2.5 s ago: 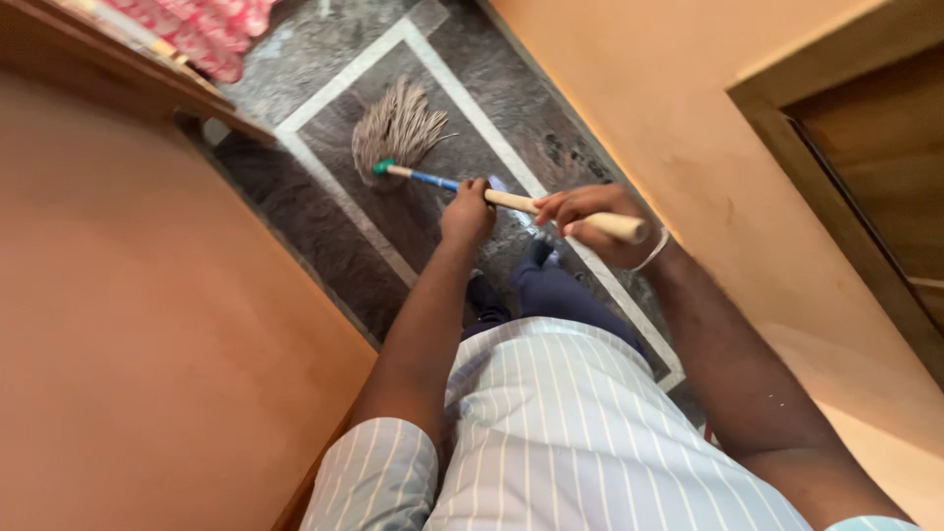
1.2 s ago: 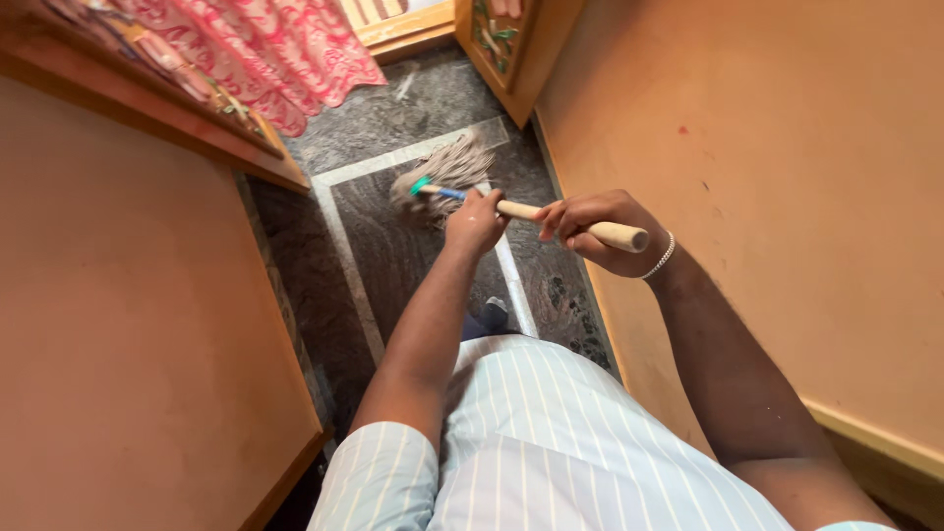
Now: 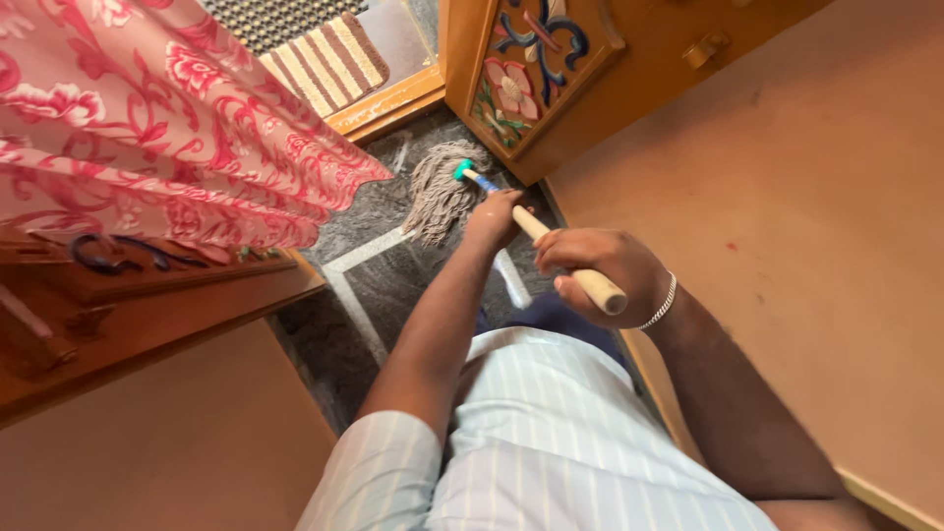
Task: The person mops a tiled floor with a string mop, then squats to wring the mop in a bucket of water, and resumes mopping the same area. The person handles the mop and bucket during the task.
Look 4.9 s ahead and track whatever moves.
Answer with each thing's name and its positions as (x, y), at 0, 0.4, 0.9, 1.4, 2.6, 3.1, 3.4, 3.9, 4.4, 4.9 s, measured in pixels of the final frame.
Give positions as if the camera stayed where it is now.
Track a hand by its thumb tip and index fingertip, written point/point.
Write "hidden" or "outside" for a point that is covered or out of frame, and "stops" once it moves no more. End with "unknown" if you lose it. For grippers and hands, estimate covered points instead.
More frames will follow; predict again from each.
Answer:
string mop with wooden handle: (491, 189) (395, 208) (376, 190) (485, 113) (439, 187) (508, 205) (542, 241) (456, 349) (409, 339) (311, 271)
left hand: (529, 211)/(523, 201) (435, 211)/(434, 204) (430, 199)/(399, 183) (529, 143)/(509, 125) (471, 191)/(472, 192) (531, 223)/(532, 207) (560, 253)/(560, 242) (479, 317)/(478, 312) (451, 282)/(445, 286) (357, 246)/(362, 250)
right hand: (561, 282)/(552, 271) (500, 243)/(497, 241) (499, 198)/(488, 198) (549, 155)/(540, 144) (468, 275)/(473, 265) (549, 318)/(556, 316) (615, 351)/(616, 348) (560, 440)/(558, 437) (514, 398)/(504, 395) (401, 318)/(386, 317)

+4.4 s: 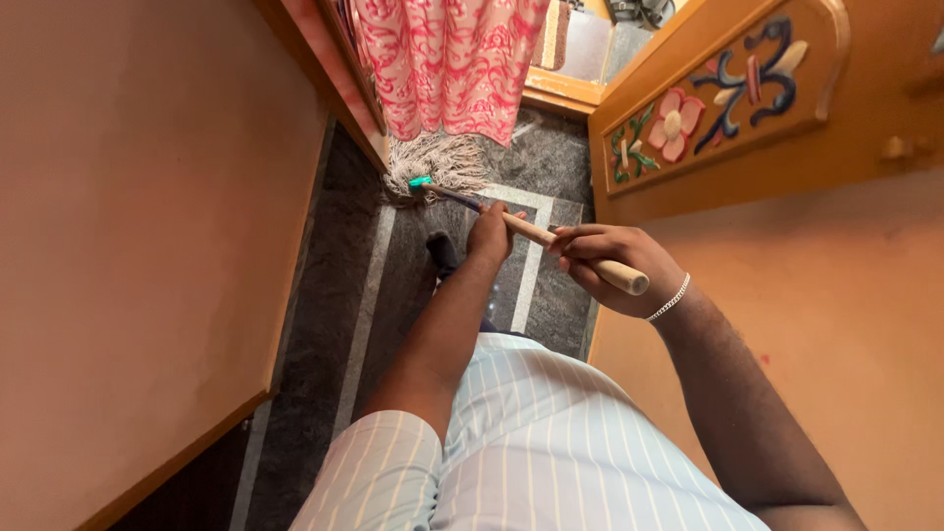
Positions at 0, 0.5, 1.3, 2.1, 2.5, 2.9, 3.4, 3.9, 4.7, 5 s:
string mop with wooden handle: (475, 205) (440, 101) (424, 80) (386, 159) (406, 115) (436, 67) (447, 47) (429, 94) (512, 120) (508, 134)
left hand: (518, 214)/(509, 215) (469, 131)/(468, 139) (465, 111)/(459, 110) (436, 164)/(431, 166) (465, 140)/(462, 140) (490, 112)/(484, 115) (465, 87)/(457, 83) (467, 123)/(456, 126) (531, 142)/(525, 147) (540, 155)/(527, 151)
right hand: (567, 267)/(563, 257) (511, 157)/(502, 145) (507, 100)/(498, 94) (484, 124)/(476, 126) (509, 97)/(501, 94) (525, 36)/(515, 22) (503, 29)/(492, 24) (504, 96)/(501, 90) (612, 160)/(609, 149) (605, 94)/(610, 115)

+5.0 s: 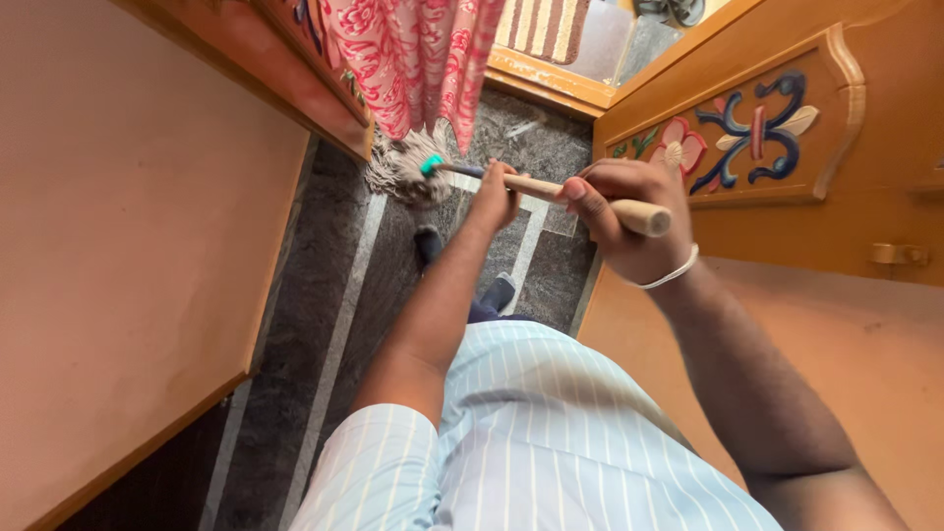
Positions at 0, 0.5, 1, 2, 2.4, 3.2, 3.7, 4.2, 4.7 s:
string mop with wooden handle: (481, 174) (498, 122) (514, 154) (552, 178) (574, 163) (557, 145) (633, 173) (615, 166) (635, 175)
left hand: (524, 180)/(511, 174) (532, 147)/(518, 137) (533, 178)/(525, 164) (573, 217)/(559, 221) (573, 215)/(569, 215) (574, 182)/(566, 180) (634, 204)/(632, 196) (629, 208)/(610, 206) (626, 211)/(619, 203)
right hand: (563, 187)/(570, 205) (564, 200)/(558, 191) (568, 160)/(589, 169) (612, 222)/(638, 245) (605, 256)/(630, 275) (708, 183)/(708, 206) (685, 211)/(700, 220) (720, 224)/(748, 233) (650, 241)/(664, 245)

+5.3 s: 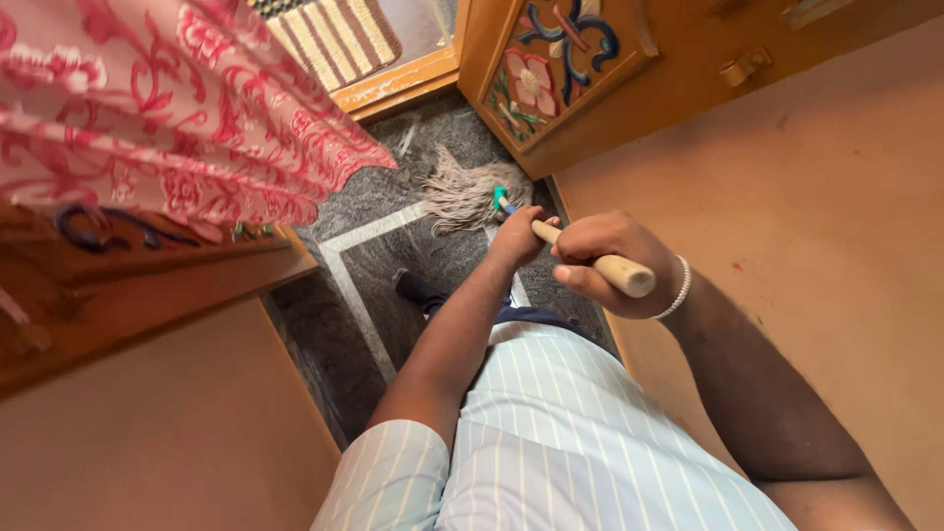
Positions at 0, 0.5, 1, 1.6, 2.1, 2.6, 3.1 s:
string mop with wooden handle: (519, 218) (429, 289) (380, 421) (280, 454) (272, 514) (247, 494) (284, 499)
left hand: (559, 220)/(546, 224) (445, 264)/(444, 255) (405, 355)/(396, 359) (324, 403)/(324, 401) (324, 436)/(325, 431) (294, 400)/(295, 396) (321, 423)/(318, 423)
right hand: (560, 277)/(576, 271) (495, 340)/(504, 325) (431, 489)/(434, 468) outside outside outside outside

